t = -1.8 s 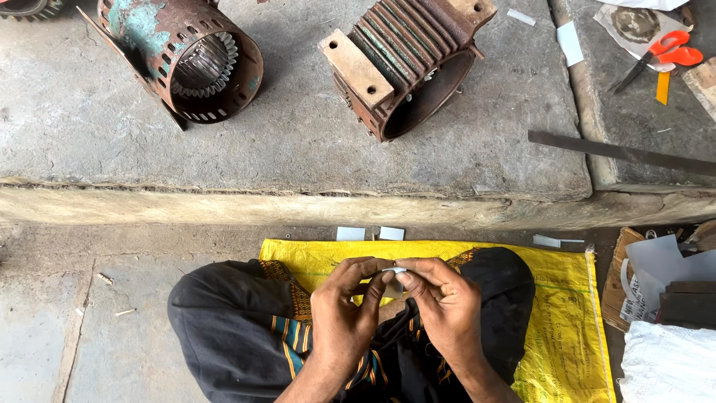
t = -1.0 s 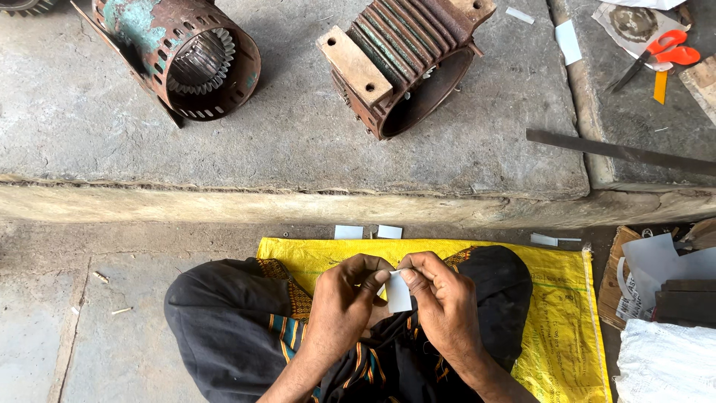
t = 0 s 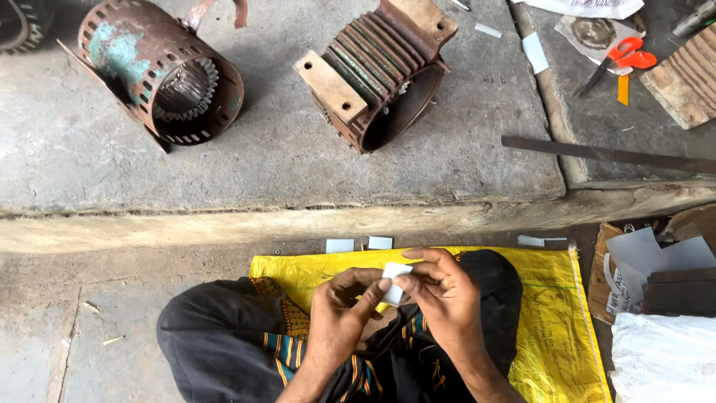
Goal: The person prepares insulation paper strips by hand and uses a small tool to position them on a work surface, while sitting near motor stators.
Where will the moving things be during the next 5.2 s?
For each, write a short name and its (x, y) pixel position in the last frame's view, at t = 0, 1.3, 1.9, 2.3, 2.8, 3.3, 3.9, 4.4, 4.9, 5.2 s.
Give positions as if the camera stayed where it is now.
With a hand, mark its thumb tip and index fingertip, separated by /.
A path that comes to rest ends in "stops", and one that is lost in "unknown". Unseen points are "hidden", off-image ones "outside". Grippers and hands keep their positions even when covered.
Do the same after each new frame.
white insulation paper strip: (395, 283) (392, 291) (392, 299) (391, 295) (393, 301) (394, 302) (394, 335) (378, 245) stops
left hand: (384, 287)/(387, 278) (380, 284)/(381, 270) (382, 290)/(379, 280) (383, 290)/(378, 277) (383, 289)/(378, 279) (382, 288)/(379, 285) (349, 313)/(355, 307) (319, 316)/(322, 311) (302, 313)/(301, 310) (306, 314)/(304, 312)
right hand: (404, 279)/(407, 256) (402, 280)/(400, 272) (394, 289)/(395, 283) (397, 286)/(394, 276) (396, 287)/(397, 274) (399, 284)/(401, 281) (396, 316)/(394, 314) (427, 291)/(427, 276) (537, 240)/(549, 240) (539, 235)/(550, 241)

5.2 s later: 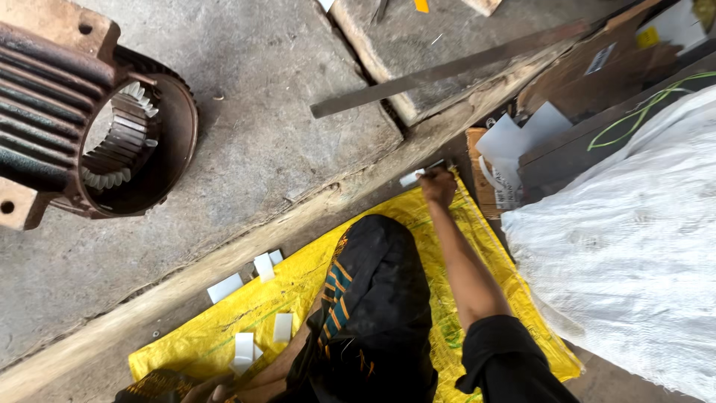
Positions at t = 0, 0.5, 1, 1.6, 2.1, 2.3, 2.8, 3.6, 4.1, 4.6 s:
narrow white insulation paper strip: (412, 178) (316, 272) (221, 261) (237, 364) (249, 354) (240, 358) (241, 375) (228, 382) (222, 389) (240, 378)
narrow white insulation paper strip: (412, 178) (319, 273) (181, 208) stops
left hand: (227, 372)/(227, 368) (251, 358)/(257, 347) (221, 399)/(226, 374) (238, 345)/(237, 331) (246, 328)/(246, 315) (240, 332)/(237, 318) (241, 349)/(237, 333) (240, 354)/(233, 340) (232, 364)/(219, 355) (227, 354)/(238, 340)
right hand: (414, 168)/(426, 168) (334, 247)/(335, 241) (249, 229)/(247, 223) (260, 323)/(257, 317) (250, 331)/(243, 329) (255, 336)/(243, 318) (268, 328)/(266, 320) (263, 337)/(258, 321) (260, 338)/(260, 327) (263, 323)/(263, 320)

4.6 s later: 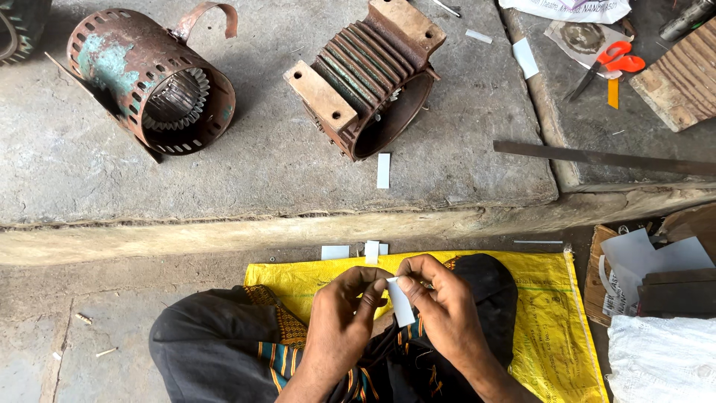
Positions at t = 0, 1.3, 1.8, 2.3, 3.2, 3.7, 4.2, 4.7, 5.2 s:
narrow white insulation paper strip: (401, 301) (402, 292) (400, 302) (400, 306) (398, 310) (395, 302) (422, 168) (413, 169) (413, 169)
narrow white insulation paper strip: (384, 170) (384, 170) (384, 170) (384, 170) (384, 170) (384, 170) (384, 170) (384, 170) (382, 216)
left hand: (384, 284)/(388, 281) (392, 291)/(393, 288) (394, 292)/(395, 282) (393, 294)/(390, 285) (392, 297)/(395, 294) (390, 291)/(393, 291) (343, 292)/(344, 279) (332, 316)/(333, 307) (342, 299)/(352, 290)
right hand: (403, 281)/(400, 280) (412, 291)/(411, 270) (407, 290)/(406, 284) (411, 295)/(408, 282) (409, 294)/(408, 289) (410, 293)/(405, 284) (437, 155)/(439, 153) (399, 199)/(398, 178) (391, 242)/(386, 245)

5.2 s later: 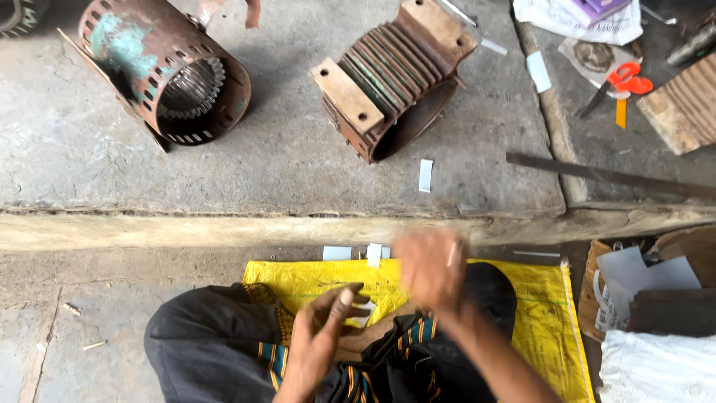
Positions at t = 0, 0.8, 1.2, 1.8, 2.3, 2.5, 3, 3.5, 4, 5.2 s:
narrow white insulation paper strip: (404, 216) (392, 298) (395, 303) (402, 298) (403, 300) (396, 313) (401, 270) (333, 302) stops
white insulation paper strip: (336, 297) (336, 297) (336, 297) (336, 297) (336, 297) (336, 297) (336, 297) (310, 285) (306, 278) (379, 193)
left hand: (349, 294)/(359, 286) (388, 285)/(388, 275) (386, 290)/(388, 274) (396, 296)/(393, 288) (395, 300)/(394, 282) (396, 296)/(392, 288) (389, 298)/(392, 297) (312, 283)/(304, 270) (303, 273)/(297, 260) (372, 184)/(372, 178)
right hand: (403, 240)/(398, 243) (400, 286)/(401, 276) (406, 294)/(404, 279) (411, 294)/(414, 284) (413, 289)/(414, 287) (409, 295)/(411, 290) (415, 280)/(411, 276) (396, 287)/(395, 279) (385, 288)/(384, 282) (385, 185)/(386, 174)

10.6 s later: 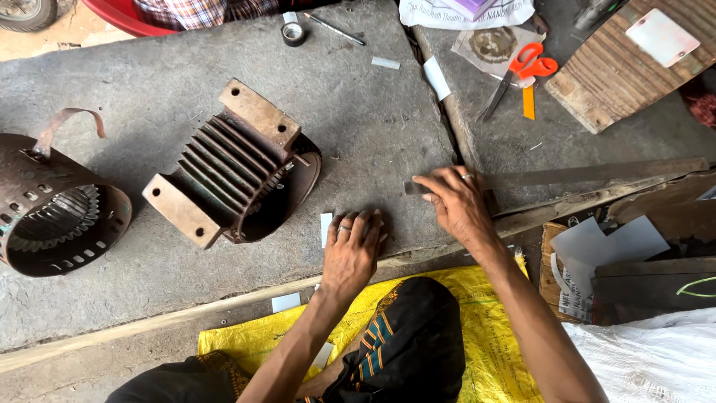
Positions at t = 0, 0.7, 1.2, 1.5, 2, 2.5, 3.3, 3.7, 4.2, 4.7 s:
long steel ruler: (559, 176) (541, 186) (522, 182) (521, 182) (523, 187) (534, 200) (521, 192) (519, 189) (517, 189) (513, 186)
left hand: (381, 238)/(375, 213) (401, 247)/(383, 218) (405, 256)/(385, 219) stops
right hand: (430, 198)/(417, 180) (421, 204)/(406, 199) (391, 212)/(394, 201) (392, 210)/(395, 202) (394, 208)/(393, 202) (390, 206)/(392, 196) (393, 216)/(394, 206) (393, 219)/(395, 210) (389, 210)/(394, 203) (390, 211)/(393, 206)

